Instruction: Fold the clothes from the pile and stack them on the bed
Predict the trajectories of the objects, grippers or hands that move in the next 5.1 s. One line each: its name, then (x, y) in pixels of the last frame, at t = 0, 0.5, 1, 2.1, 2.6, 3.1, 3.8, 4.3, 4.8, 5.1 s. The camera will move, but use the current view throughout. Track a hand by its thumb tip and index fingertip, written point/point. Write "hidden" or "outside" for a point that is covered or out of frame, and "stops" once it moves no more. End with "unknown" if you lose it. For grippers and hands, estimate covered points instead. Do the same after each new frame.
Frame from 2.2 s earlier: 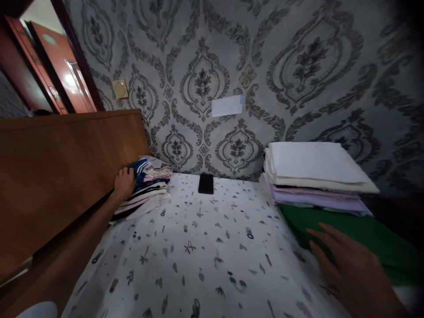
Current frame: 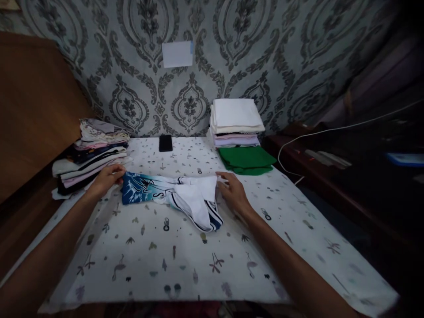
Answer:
blue and white spider T-shirt: (174, 194) (173, 197) (177, 236) (183, 218) (167, 123) (175, 176) (175, 207) stops
left hand: (128, 172)/(125, 172) (141, 188)/(144, 180) unknown
right hand: (217, 181)/(213, 174) (196, 202)/(196, 206) (231, 301)/(234, 307) (315, 195)/(310, 190) (253, 55)/(256, 63) (228, 193)/(226, 197) (228, 254)/(227, 261) (197, 184)/(192, 178) (196, 170)/(195, 172) (201, 158)/(200, 153)

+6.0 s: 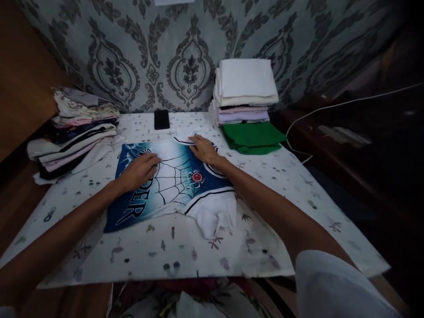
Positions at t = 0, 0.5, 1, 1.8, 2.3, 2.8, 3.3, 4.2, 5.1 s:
blue and white spider T-shirt: (172, 181) (172, 181) (172, 182) (172, 169) (169, 169) (170, 168) (171, 170) stops
left hand: (156, 166)/(161, 161) (147, 218)/(159, 212) (119, 204)/(122, 199) (127, 178)/(124, 170) (123, 176)/(122, 171) (141, 184)/(144, 166) (138, 145)/(140, 142) (130, 164)/(135, 162) (123, 144)/(129, 141)
right hand: (191, 145)/(188, 139) (237, 233)/(229, 233) (245, 222)/(234, 222) (221, 179)/(222, 168) (223, 176)/(220, 166) (200, 172)/(196, 163) unknown

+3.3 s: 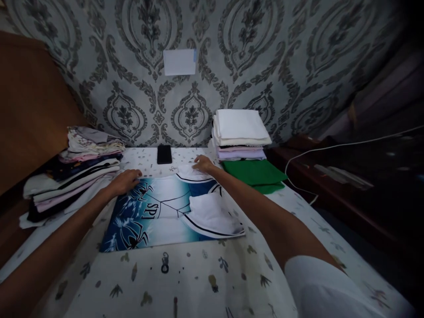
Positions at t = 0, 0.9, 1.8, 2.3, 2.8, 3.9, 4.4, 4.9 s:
blue and white spider T-shirt: (171, 209) (170, 216) (172, 213) (165, 214) (172, 212) (190, 210) (193, 215) (191, 210)
left hand: (139, 181)/(141, 177) (129, 204)/(134, 201) (124, 183)/(131, 177) (136, 217)/(138, 197) (122, 192)/(122, 190) (185, 188)/(180, 187) (176, 196)/(181, 189) (168, 213)/(171, 205)

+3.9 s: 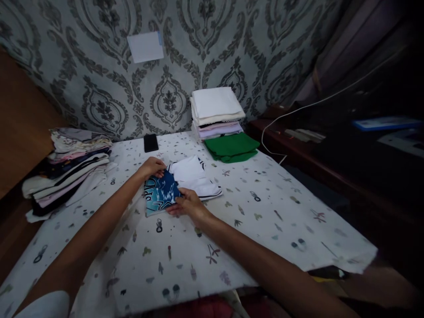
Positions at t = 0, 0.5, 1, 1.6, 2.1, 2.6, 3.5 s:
left hand: (171, 167)/(167, 168) (163, 174)/(167, 168) (157, 188)/(161, 183) (154, 169)/(151, 173) (155, 195)/(154, 192) (157, 206)/(156, 207) (145, 210)/(152, 200)
right hand: (171, 198)/(171, 193) (174, 183)/(170, 175) (157, 178)/(159, 171) (158, 182)/(161, 171) stops

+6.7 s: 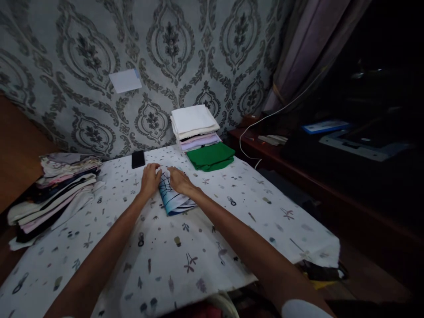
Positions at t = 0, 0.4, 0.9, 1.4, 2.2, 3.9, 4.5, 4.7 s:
blue and white spider T-shirt: (176, 194) (176, 195) (177, 195) (176, 193) (184, 196) (212, 151) stops
left hand: (164, 173)/(166, 171) (164, 171)/(162, 175) (163, 175)/(163, 173) (169, 210)/(174, 208) (173, 203)/(165, 205) (68, 201)/(74, 200) (44, 203)/(47, 201) (29, 202)/(39, 202)
right hand: (172, 177)/(167, 168) (173, 178)/(174, 171) (173, 177)/(175, 170) (167, 181)/(167, 174) (175, 180)/(176, 174) (185, 161)/(180, 151) (142, 201)/(141, 203) (141, 201)/(141, 204)

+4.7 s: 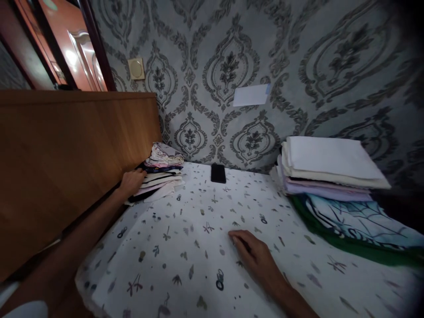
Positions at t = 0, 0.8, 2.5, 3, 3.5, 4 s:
cream top with black stripes: (148, 178) (166, 167) (221, 267) (229, 281) (228, 281) (223, 275)
left hand: (141, 176)/(144, 177) (158, 123)/(159, 126) unknown
right hand: (233, 236)/(226, 235) (234, 241)/(231, 221) (346, 310)/(364, 291) outside outside/(321, 310) (290, 228)/(282, 226)

